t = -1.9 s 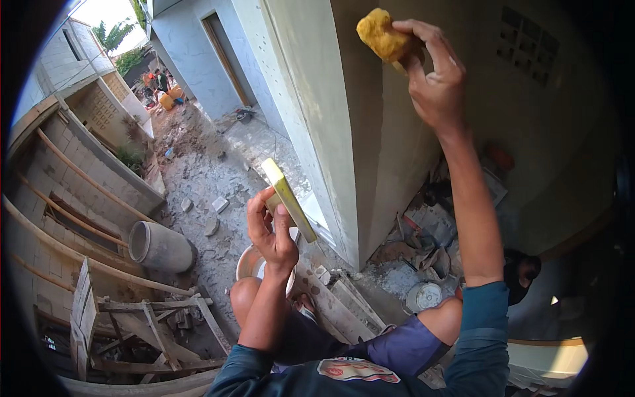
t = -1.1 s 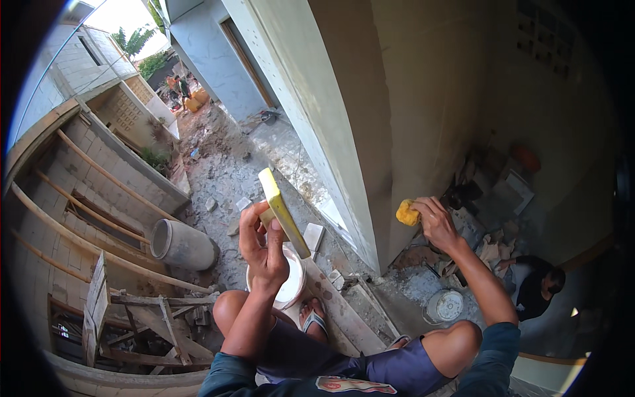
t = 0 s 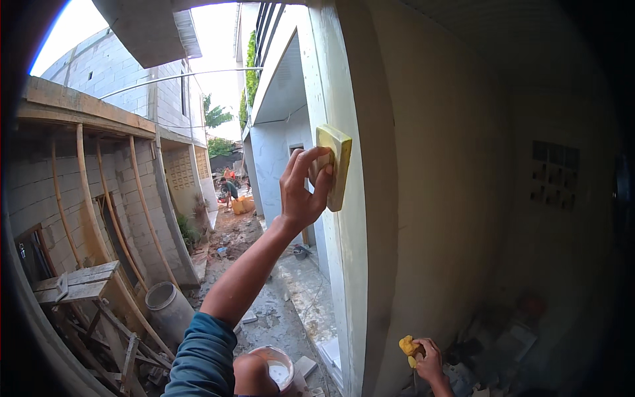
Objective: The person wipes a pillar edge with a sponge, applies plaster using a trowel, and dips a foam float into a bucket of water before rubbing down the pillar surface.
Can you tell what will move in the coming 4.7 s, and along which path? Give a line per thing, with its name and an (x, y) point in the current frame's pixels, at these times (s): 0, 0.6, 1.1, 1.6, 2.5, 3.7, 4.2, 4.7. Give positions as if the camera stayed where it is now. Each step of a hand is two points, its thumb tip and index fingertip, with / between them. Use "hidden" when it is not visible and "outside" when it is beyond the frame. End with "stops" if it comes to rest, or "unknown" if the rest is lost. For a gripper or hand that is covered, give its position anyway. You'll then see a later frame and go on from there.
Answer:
yellow sponge: (410, 348) (467, 145) outside (387, 170) (429, 354) (379, 395) (263, 372) (277, 373)
yellow rectangular foam float: (334, 167) (428, 342) (447, 370) (430, 360) (398, 297) (267, 292) (236, 304) (331, 308)
left hand: (326, 163)/(325, 148) (416, 357)/(419, 349) (434, 388)/(430, 378) (422, 369)/(421, 366) (385, 303)/(388, 286) (261, 295)/(254, 276) (243, 319)/(239, 307) (320, 308)/(314, 296)
right hand: (418, 351)/(417, 340) (470, 136)/(468, 119) outside (409, 172)/(398, 163) (429, 352)/(434, 344) outside (258, 378)/(265, 375) (436, 366)/(442, 358)

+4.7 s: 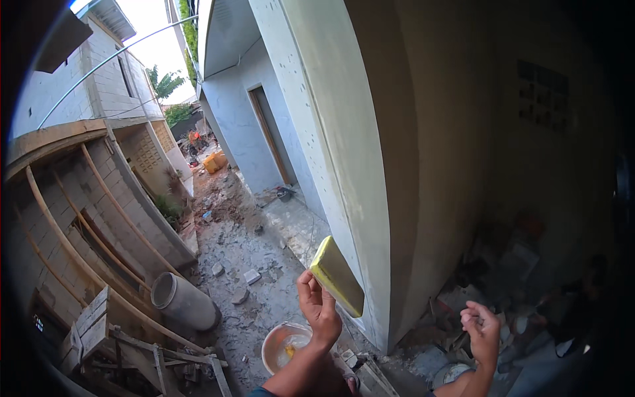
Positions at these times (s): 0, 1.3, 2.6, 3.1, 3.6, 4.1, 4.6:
yellow rectangular foam float: (338, 276) (378, 260) (438, 289) (447, 321) (360, 291) (397, 294) (297, 255)
steel trowel with wooden handle: hidden hidden hidden (472, 335) (563, 314) (436, 298) (430, 181)
left hand: (326, 280)/(314, 265) (378, 268)/(365, 243) (433, 288)/(437, 269) (429, 315)/(448, 308) (343, 295)/(369, 277) (379, 294)/(401, 286) (285, 258)/(294, 246)

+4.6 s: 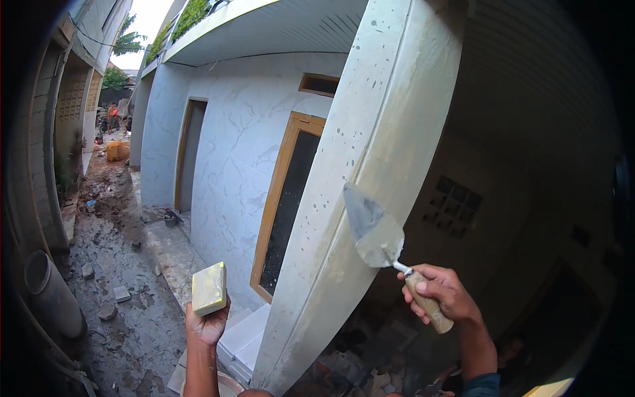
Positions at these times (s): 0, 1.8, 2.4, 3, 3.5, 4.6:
yellow rectangular foam float: (209, 288) (112, 353) (108, 352) (120, 351) stops
steel trowel with wooden handle: (387, 248) (420, 55) (431, 44) (423, 43) (432, 40) (415, 33)
left hand: (197, 288)/(208, 277) (103, 370)/(104, 354) (107, 365)/(101, 348) (113, 357)/(112, 343) (116, 354)/(117, 342) (116, 357)/(122, 347)
right hand: (419, 282)/(402, 275) (422, 48)/(432, 65) (430, 41)/(436, 58) (423, 39)/(428, 53) (427, 35)/(433, 49) (415, 24)/(420, 35)

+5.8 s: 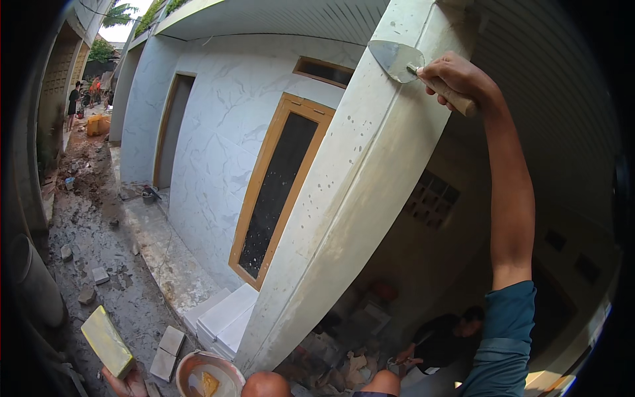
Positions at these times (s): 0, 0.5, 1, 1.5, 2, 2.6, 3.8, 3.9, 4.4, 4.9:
yellow rectangular foam float: (107, 341) (119, 336) (130, 333) (134, 328) (134, 333) (132, 341) (219, 298) (214, 306) (175, 335) (187, 324)
steel trowel with wooden handle: (410, 69) (398, 114) (410, 137) (410, 168) (380, 208) (355, 223) (316, 283) (316, 290) (280, 332) (330, 271)
left hand: (101, 354)/(106, 344) (113, 350)/(118, 337) (117, 343)/(126, 332) (122, 340)/(133, 325) (124, 345)/(132, 330) (120, 352)/(129, 334) (205, 302)/(215, 287) (202, 309)/(209, 294) (160, 345)/(174, 328) (167, 333)/(186, 317)
right hand: (423, 61)/(432, 78) (413, 130)/(429, 144) (419, 169)/(427, 183) (422, 201)/(429, 214) (404, 220)/(415, 229) (364, 253)/(368, 251) (319, 308)/(325, 300) (319, 317)/(324, 310) (281, 346)/(285, 344) (324, 310)/(330, 299)

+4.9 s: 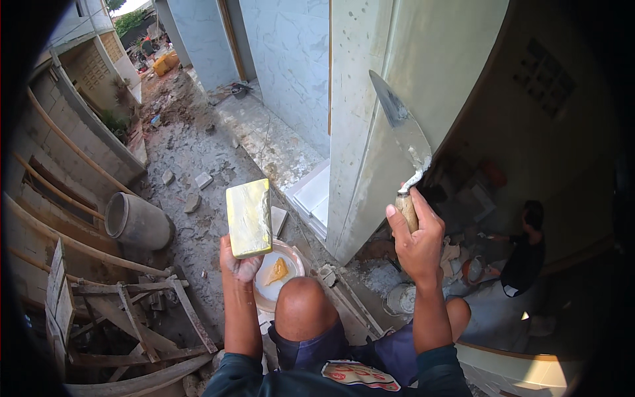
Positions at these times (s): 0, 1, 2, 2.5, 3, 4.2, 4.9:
yellow rectangular foam float: (249, 217) (261, 180) (268, 176) (296, 123) (297, 127) (267, 151) (309, 76)
steel trowel with wooden handle: (411, 151) (400, 71) outside outside hidden hidden (497, 34)
left hand: (228, 231)/(248, 211) (247, 190)/(262, 171) (253, 182)/(265, 165) (275, 135)/(296, 113) (278, 129)/(295, 111) (254, 158)/(264, 138) (285, 79)/(300, 56)
right hand: (395, 206)/(409, 190) (385, 115)/(389, 125) (389, 33)/(399, 59) (424, 36)/(425, 61) unknown

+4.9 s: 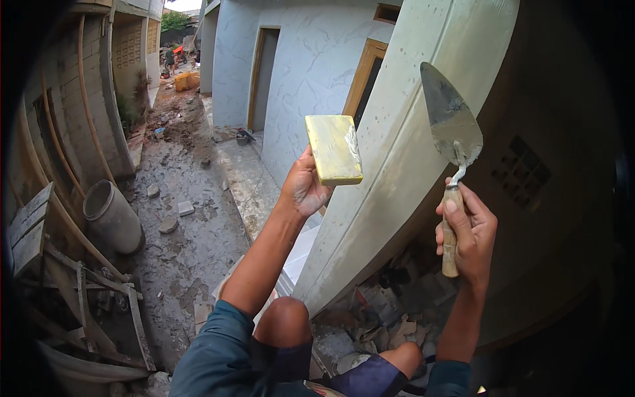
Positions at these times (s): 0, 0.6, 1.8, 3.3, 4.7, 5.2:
yellow rectangular foam float: (333, 149) (352, 191) (364, 235) (355, 231) (350, 230) (362, 135)
steel trowel with wooden handle: (455, 144) (430, 186) outside (463, 14) hidden (527, 34)
left hand: (318, 146)/(330, 133) (335, 191)/(351, 171) (356, 235)/(358, 219) (346, 231)/(349, 216) (343, 230)/(345, 213) (356, 125)/(355, 108)
right hand: (451, 198)/(443, 189) (441, 227)/(451, 205) outside/(521, 10) (490, 7)/(485, 22) unknown

